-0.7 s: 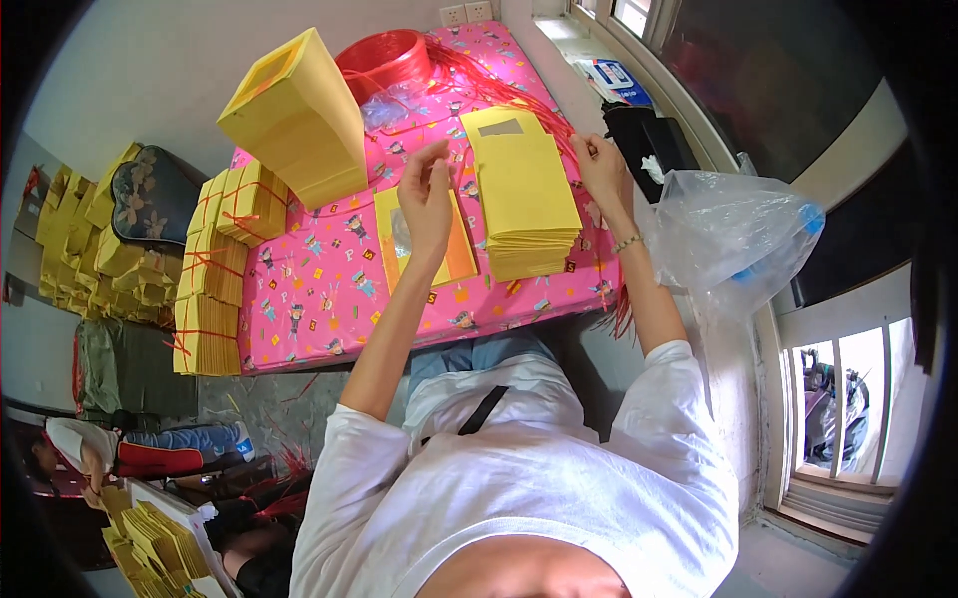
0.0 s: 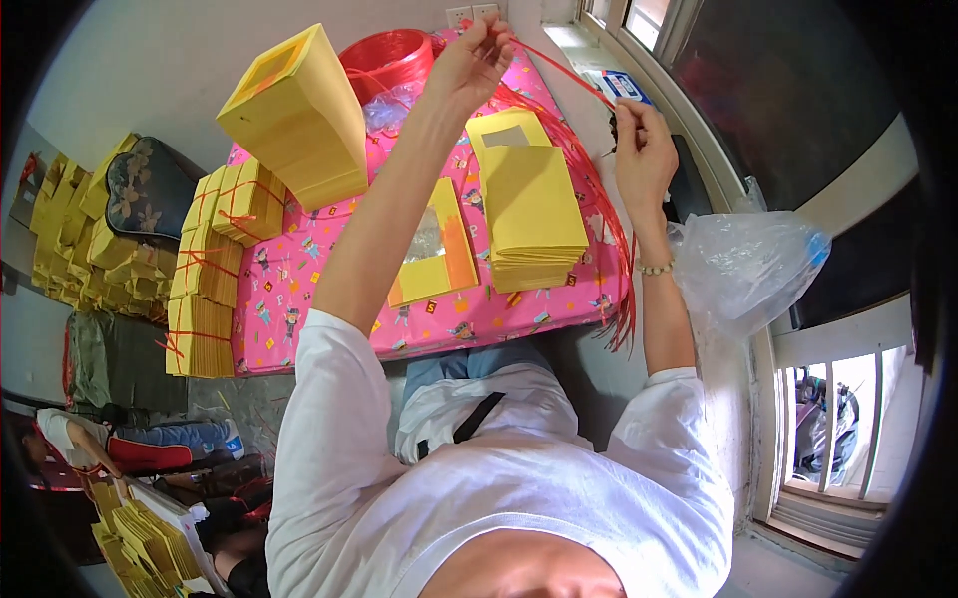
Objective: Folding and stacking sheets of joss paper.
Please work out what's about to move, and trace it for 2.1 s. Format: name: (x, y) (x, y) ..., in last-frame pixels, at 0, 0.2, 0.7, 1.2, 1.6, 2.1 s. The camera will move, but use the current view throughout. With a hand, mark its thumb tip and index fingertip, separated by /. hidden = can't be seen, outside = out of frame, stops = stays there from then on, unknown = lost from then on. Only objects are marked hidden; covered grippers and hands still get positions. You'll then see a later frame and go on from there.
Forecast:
red plastic tying ribbon: (561, 69) (559, 51) (544, 124) (526, 202) (528, 213) (527, 215)
left hand: (479, 20)/(496, 21) (484, 19)/(504, 20) (458, 108)/(472, 103) (450, 196)/(460, 196) (465, 223)/(473, 233) (480, 239)/(476, 250)
right hand: (623, 109)/(623, 106) (589, 105)/(579, 100) (611, 123)/(588, 125) (594, 195)/(584, 213) (577, 215)/(565, 225) (570, 219)/(561, 229)

